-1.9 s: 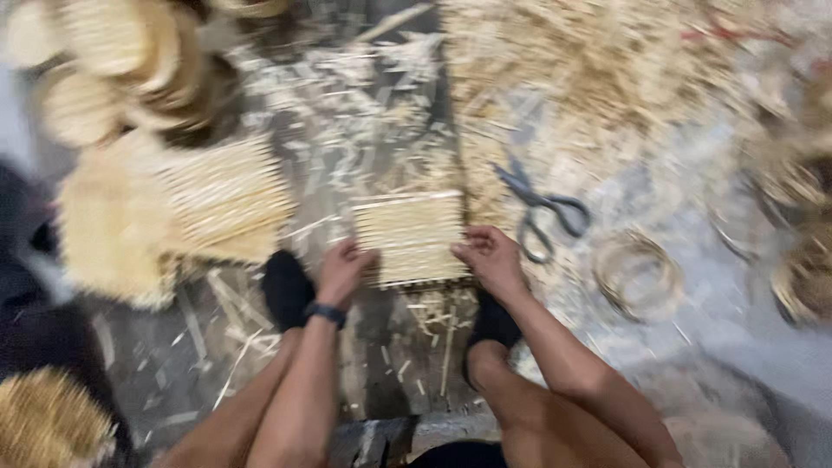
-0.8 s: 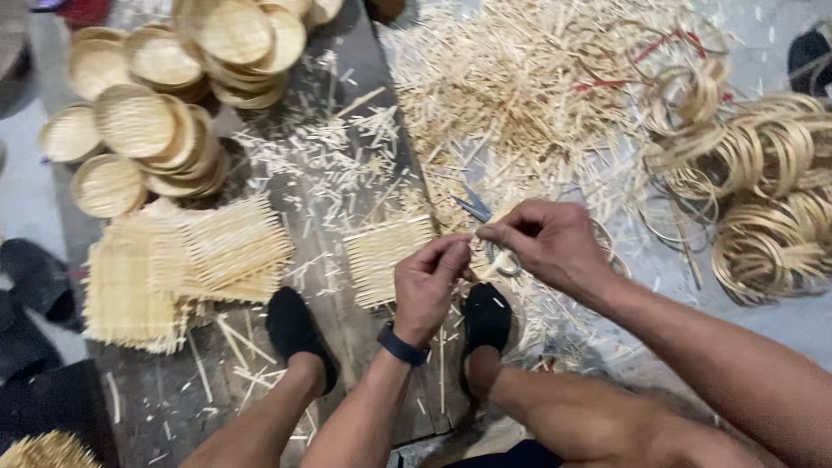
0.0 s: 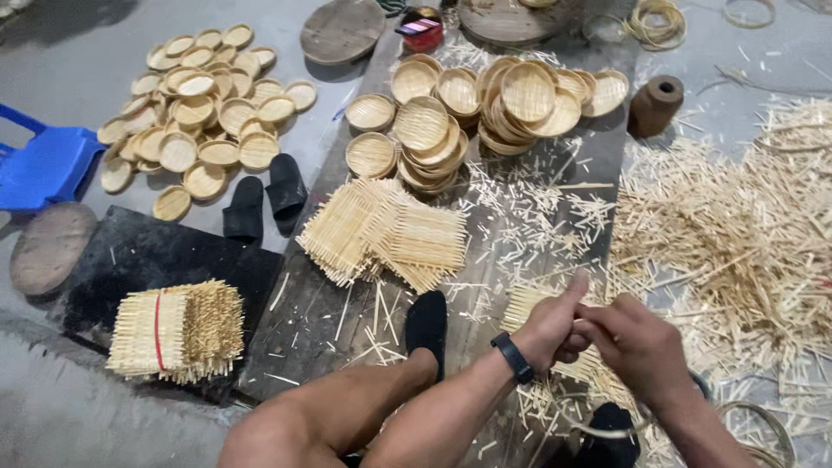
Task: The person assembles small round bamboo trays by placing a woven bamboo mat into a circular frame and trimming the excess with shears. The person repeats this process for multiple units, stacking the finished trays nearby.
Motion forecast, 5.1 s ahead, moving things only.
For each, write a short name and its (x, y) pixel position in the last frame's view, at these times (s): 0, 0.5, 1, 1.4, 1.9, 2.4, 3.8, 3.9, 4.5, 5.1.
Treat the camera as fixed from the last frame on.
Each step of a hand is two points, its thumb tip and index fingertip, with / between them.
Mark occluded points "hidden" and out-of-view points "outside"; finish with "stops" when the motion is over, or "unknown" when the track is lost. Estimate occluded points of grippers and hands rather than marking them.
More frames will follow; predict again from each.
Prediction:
bamboo ring frame: (601, 390) (567, 334) (564, 311) (549, 312) (545, 305) (540, 311) (525, 314) (522, 320) (546, 317) (546, 321)
metal shears: (630, 343) (630, 343) (630, 343) (630, 343) (630, 343) (630, 343) (630, 343) (630, 343) (629, 327) (611, 353)
left hand: (576, 269)/(578, 322) (546, 272)/(539, 288) (523, 264)/(520, 276) (510, 299)/(507, 294) (502, 299)/(498, 293) (501, 301)/(496, 294) (539, 287)/(531, 288) (539, 292)/(530, 294) (525, 269)/(523, 284) (520, 363)/(536, 352)
right hand: (581, 320)/(591, 314) (625, 299)/(605, 320) (605, 302)/(589, 311) (575, 318)/(578, 319) (571, 315)/(577, 311) (567, 319)/(572, 318) (556, 326)/(560, 332) (555, 317)/(558, 321) (638, 312)/(629, 326) (626, 392)/(645, 381)

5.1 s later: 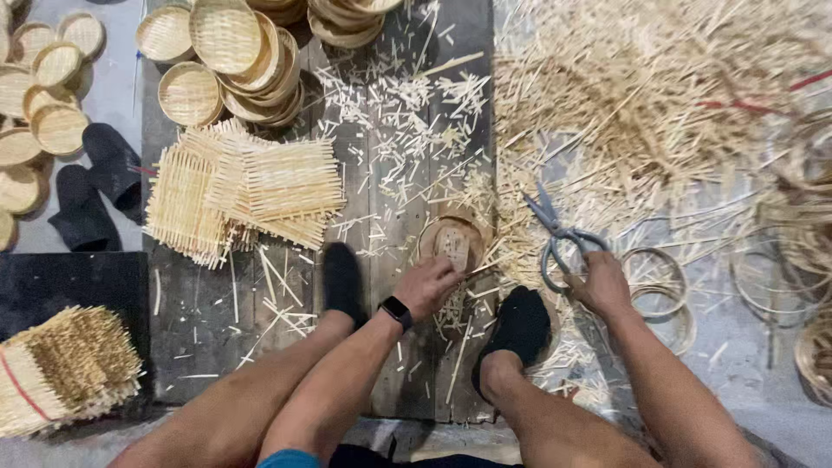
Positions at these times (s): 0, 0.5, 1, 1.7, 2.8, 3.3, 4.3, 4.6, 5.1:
bamboo ring frame: (452, 247) (459, 220) (469, 229) (465, 232) (468, 237) (464, 235) (463, 238) (463, 242) (473, 259)
metal shears: (559, 237) (555, 274) (532, 262) (525, 251) (510, 248) (509, 250) (510, 246) (529, 244) (562, 235)
small speckled block: (451, 247) (459, 224) (468, 235) (468, 237) (468, 245) (466, 245) (469, 249) (468, 254) (477, 260)
left hand: (450, 289)/(461, 275) (465, 247)/(465, 206) (481, 257)/(474, 215) (464, 259)/(476, 217) (472, 254)/(487, 227) (475, 261)/(478, 231) (467, 260)/(477, 225) (469, 266)/(476, 227) (463, 233)/(461, 229)
right hand: (567, 279)/(585, 262) (550, 299)/(566, 291) (540, 266)/(562, 261) (548, 251)/(558, 238) (540, 249)/(551, 239) (539, 251)/(547, 243) (526, 257)/(547, 239) (546, 253)/(556, 243) (501, 252)/(500, 248)

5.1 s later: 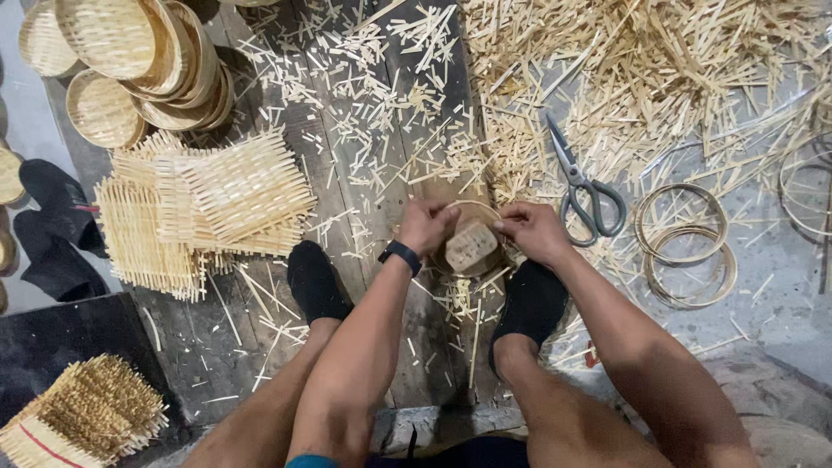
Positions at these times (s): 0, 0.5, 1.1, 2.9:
bamboo ring frame: (468, 237) (469, 243) (469, 237) (443, 234)
left hand: (452, 210)/(450, 202) (454, 212)/(447, 206) (443, 249)/(450, 249) (428, 232)/(432, 227)
right hand: (499, 226)/(499, 219) (494, 223)/(498, 222) (503, 242)/(506, 247) (476, 242)/(466, 235)

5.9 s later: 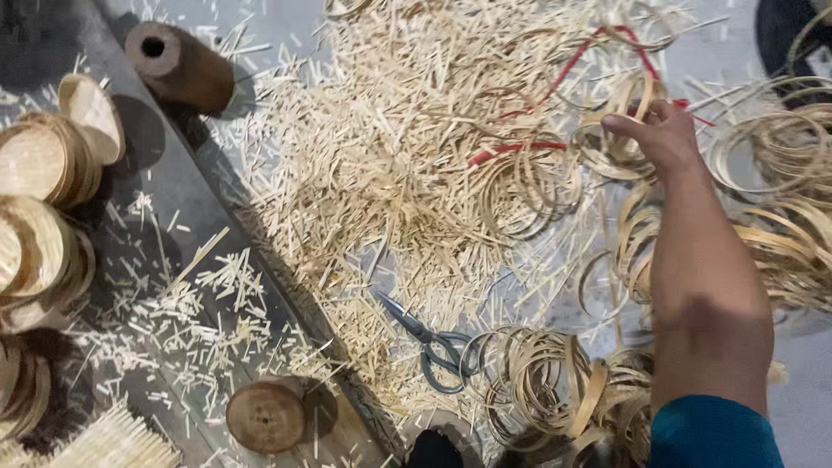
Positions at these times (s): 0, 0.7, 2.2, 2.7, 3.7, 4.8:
bunch of bamboo rings: (624, 124) (569, 175) hidden (549, 249) stops
woven bamboo mat: (110, 445) (110, 445) outside outside outside (307, 450)
right hand: (602, 128)/(640, 106) (519, 228)/(542, 208) (456, 432)/(452, 409) (379, 449)/(379, 433) (316, 425)/(317, 410) (336, 428)/(342, 401)

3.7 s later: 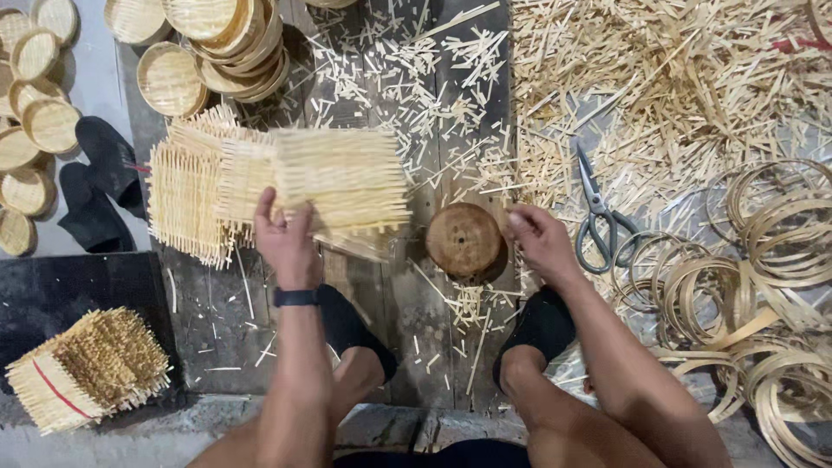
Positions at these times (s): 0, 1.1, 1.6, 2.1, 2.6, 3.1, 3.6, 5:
woven bamboo mat: (341, 178) (474, 239) (480, 250) stops
woven bamboo mat: (348, 238) (353, 209) stops
bamboo ring frame: hidden hidden hidden hidden outside (587, 344) (475, 366) (473, 264)
left hand: (299, 206)/(269, 196) (436, 254)/(427, 246) (415, 251)/(399, 238) (406, 243)/(393, 230) (384, 221)/(351, 201) (497, 269)/(527, 262) (439, 234)/(451, 282) (435, 243)/(433, 234)
right hand: (510, 222)/(508, 213) (510, 239)/(523, 223) (806, 264)/(831, 263) (812, 267)/(819, 276) outside (606, 434)/(570, 386) (446, 304)/(460, 299) (513, 260)/(520, 258)

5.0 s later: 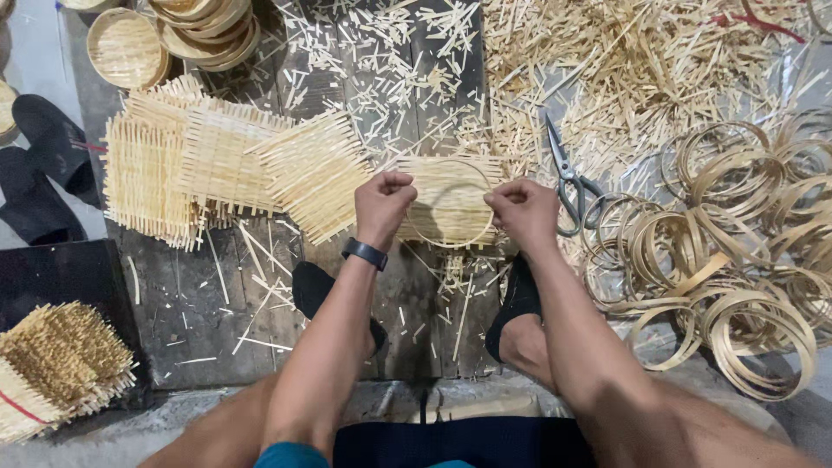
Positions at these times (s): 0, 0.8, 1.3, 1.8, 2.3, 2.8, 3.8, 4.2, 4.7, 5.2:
metal shears: (568, 175) (568, 175) (568, 175) (568, 175) (568, 175) (568, 175) (563, 179) (562, 204) (520, 190) (539, 177)
bamboo ring frame: (450, 203) (447, 199) (448, 203) (449, 205) (449, 206) (447, 217) (444, 196) (455, 186) (458, 190) (454, 184)
left hand: (412, 185)/(409, 177) (410, 191)/(405, 187) (411, 195)/(407, 190) (445, 166)/(445, 164) (446, 163)/(441, 171) (440, 173)/(439, 180) (472, 218)/(430, 178) (464, 215)/(457, 182) (479, 213)/(466, 183) (468, 205)/(441, 166)
right hand: (488, 194)/(494, 193) (485, 193)/(490, 188) (483, 193)/(488, 188) (466, 225)/(469, 238) (448, 230)/(448, 246) (472, 192)/(475, 196) (570, 219)/(592, 200) (557, 234)/(569, 218) (541, 203)/(553, 191) (549, 201)/(566, 184)

